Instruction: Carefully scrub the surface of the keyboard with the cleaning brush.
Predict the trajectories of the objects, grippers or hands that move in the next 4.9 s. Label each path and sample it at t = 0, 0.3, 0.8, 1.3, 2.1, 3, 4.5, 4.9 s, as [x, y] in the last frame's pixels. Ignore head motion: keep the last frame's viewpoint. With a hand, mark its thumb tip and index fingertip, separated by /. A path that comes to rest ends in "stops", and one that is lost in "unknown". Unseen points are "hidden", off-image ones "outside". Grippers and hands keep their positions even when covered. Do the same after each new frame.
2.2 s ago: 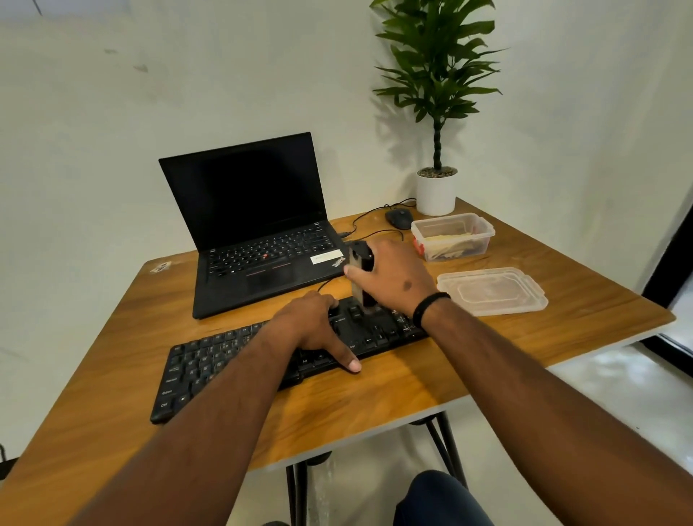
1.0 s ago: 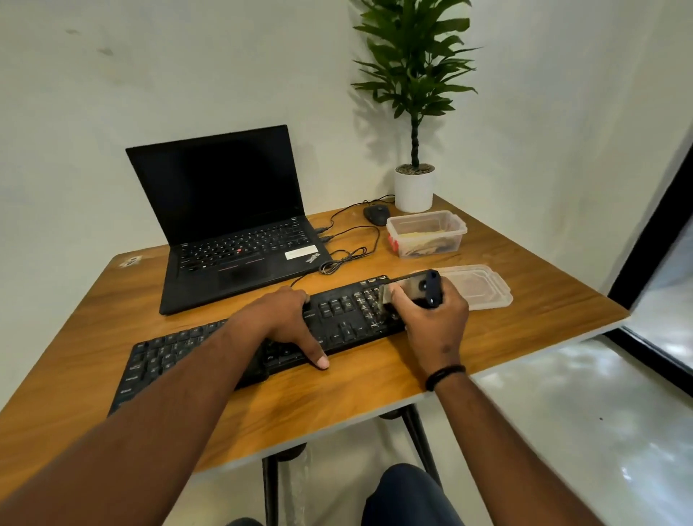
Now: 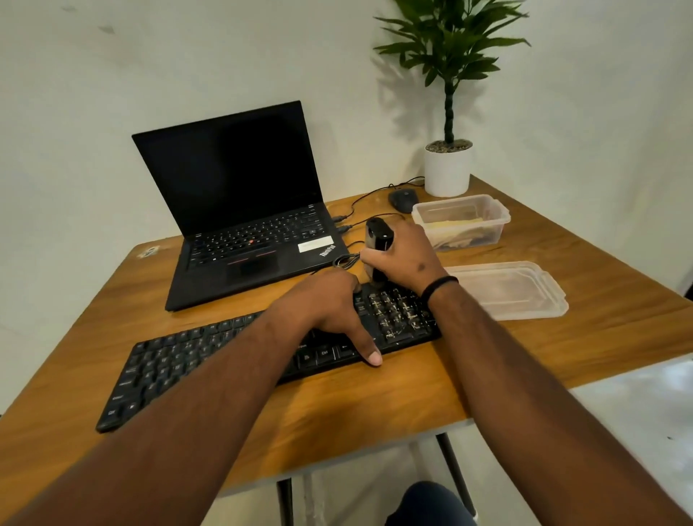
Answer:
black cleaning brush: [378, 248] [391, 247] [405, 245] [411, 242] [391, 247] [389, 247] [403, 235] [386, 249]
left hand: [381, 360]/[356, 295] [381, 359]/[355, 298] [383, 359]/[356, 295] [384, 360]/[358, 296] [378, 359]/[362, 280] [376, 359]/[360, 291] stops
right hand: [363, 251]/[379, 255] [375, 248]/[392, 256] [390, 241]/[403, 251] [395, 241]/[405, 249] [355, 233]/[401, 215] [359, 235]/[394, 219] [388, 225]/[406, 215] [373, 243]/[383, 237]

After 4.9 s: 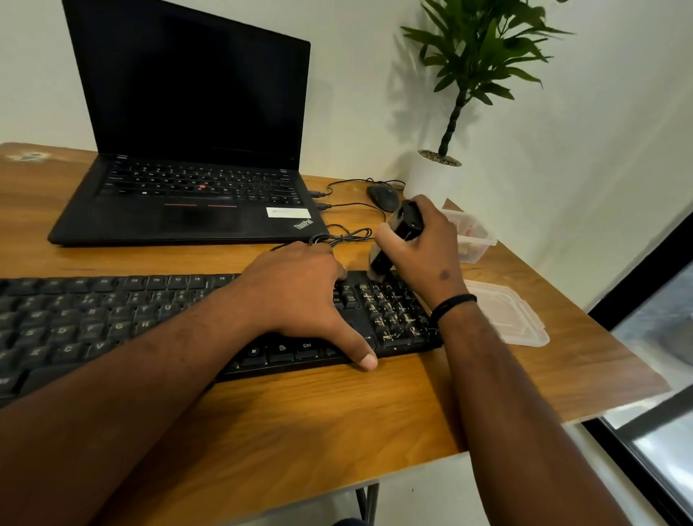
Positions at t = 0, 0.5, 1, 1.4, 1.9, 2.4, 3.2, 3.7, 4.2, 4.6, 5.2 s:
black cleaning brush: [395, 237] [413, 237] [415, 238] [394, 241] [389, 266] [398, 267] [407, 290] [398, 257] [399, 258] [381, 251] [387, 267]
right hand: [381, 226]/[396, 222] [400, 223]/[415, 222] [404, 218]/[422, 226] [375, 221]/[396, 226] [366, 248]/[382, 244] [374, 252]/[391, 247] [377, 278]/[395, 267] [376, 245]/[392, 238] [373, 240]/[388, 224] [340, 229]/[387, 221] [351, 242]/[388, 245]

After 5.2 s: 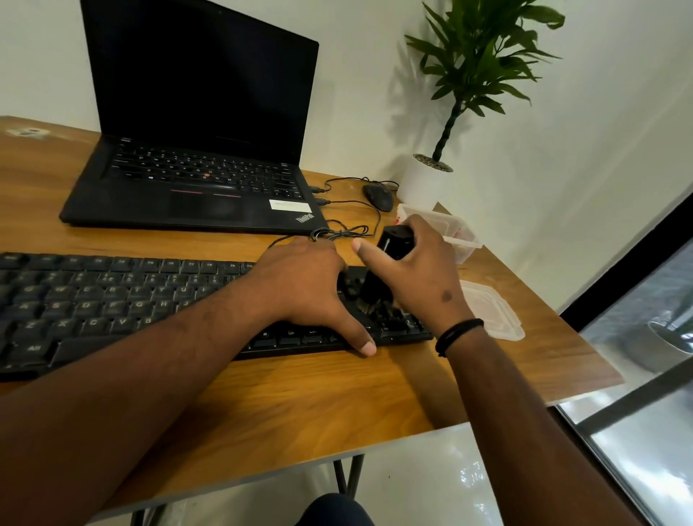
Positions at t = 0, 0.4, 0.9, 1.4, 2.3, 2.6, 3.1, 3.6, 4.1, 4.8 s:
black cleaning brush: [388, 261] [410, 287] [430, 316] [433, 316] [419, 270] [423, 270] [430, 269] [433, 274] [439, 281] [433, 282]
left hand: [379, 349]/[342, 278] [377, 350]/[341, 282] [380, 352]/[346, 277] [377, 352]/[349, 271] [384, 353]/[352, 264] stops
right hand: [356, 237]/[389, 241] [391, 269]/[409, 257] [402, 309]/[418, 293] [407, 304]/[423, 289] [402, 259]/[409, 256] [406, 252]/[417, 249] [417, 248]/[426, 239] [414, 257]/[423, 244] [418, 268]/[424, 254] [407, 266]/[432, 242]

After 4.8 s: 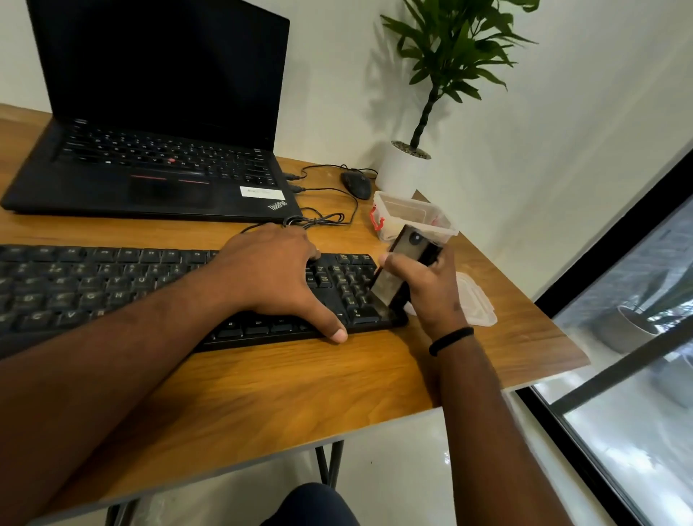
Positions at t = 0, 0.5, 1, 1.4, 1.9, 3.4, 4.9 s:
black cleaning brush: [405, 268] [421, 264] [422, 271] [405, 261] [400, 264] [376, 259] [374, 230]
right hand: [379, 252]/[404, 228] [400, 245]/[410, 251] [401, 244]/[418, 242] [378, 256]/[392, 251] [368, 250]/[407, 228] [357, 243]/[380, 232] [345, 223]/[374, 212]

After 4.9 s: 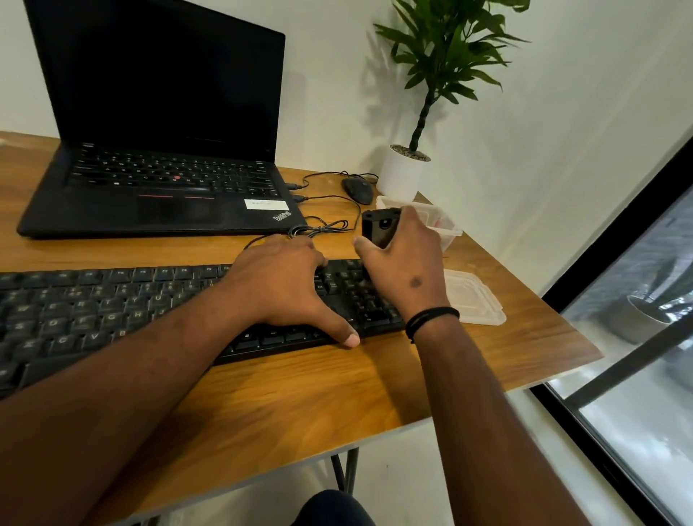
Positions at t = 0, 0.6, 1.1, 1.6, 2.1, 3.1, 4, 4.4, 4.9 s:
black cleaning brush: [379, 236] [347, 244] [364, 238] [376, 221] [396, 209] [376, 236] [401, 261] [394, 253] [395, 268]
left hand: [363, 343]/[328, 270] [360, 342]/[326, 264] [361, 342]/[327, 263] [363, 343]/[331, 264] [365, 343]/[331, 263] [365, 342]/[334, 257] stops
right hand: [350, 231]/[378, 219] [328, 226]/[353, 223] [341, 225]/[363, 221] [345, 217]/[374, 211] [376, 210]/[396, 197] [376, 241]/[367, 218] [388, 230]/[383, 241] [384, 221]/[382, 235] [382, 232]/[381, 247]

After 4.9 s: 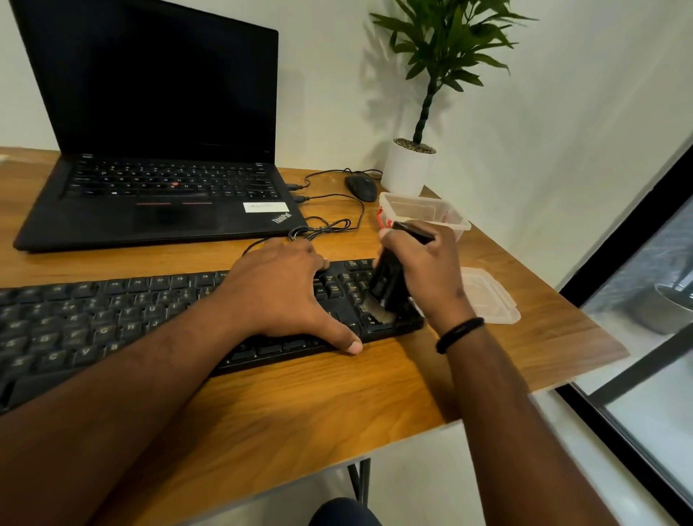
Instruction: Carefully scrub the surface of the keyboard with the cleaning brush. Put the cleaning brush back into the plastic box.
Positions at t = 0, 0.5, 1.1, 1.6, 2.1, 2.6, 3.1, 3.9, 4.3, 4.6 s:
black cleaning brush: [397, 269] [373, 281] [403, 287] [415, 273] [415, 267] [288, 299] [265, 327] [266, 326] [349, 306] [453, 280]
left hand: [365, 350]/[332, 260] [364, 348]/[332, 265] [364, 351]/[333, 259] [366, 346]/[333, 258] [350, 297]/[314, 217] [272, 384]/[176, 278] [244, 393]/[203, 308] [246, 389]/[203, 312] [328, 357]/[300, 284] [449, 294]/[426, 256]
right hand: [382, 231]/[382, 247] [341, 242]/[358, 263] [383, 248]/[388, 263] [385, 254]/[404, 258] [390, 258]/[439, 230] [294, 289]/[335, 262] [228, 332]/[299, 268] [264, 309]/[297, 277] [359, 294]/[387, 276] [477, 276]/[482, 269]

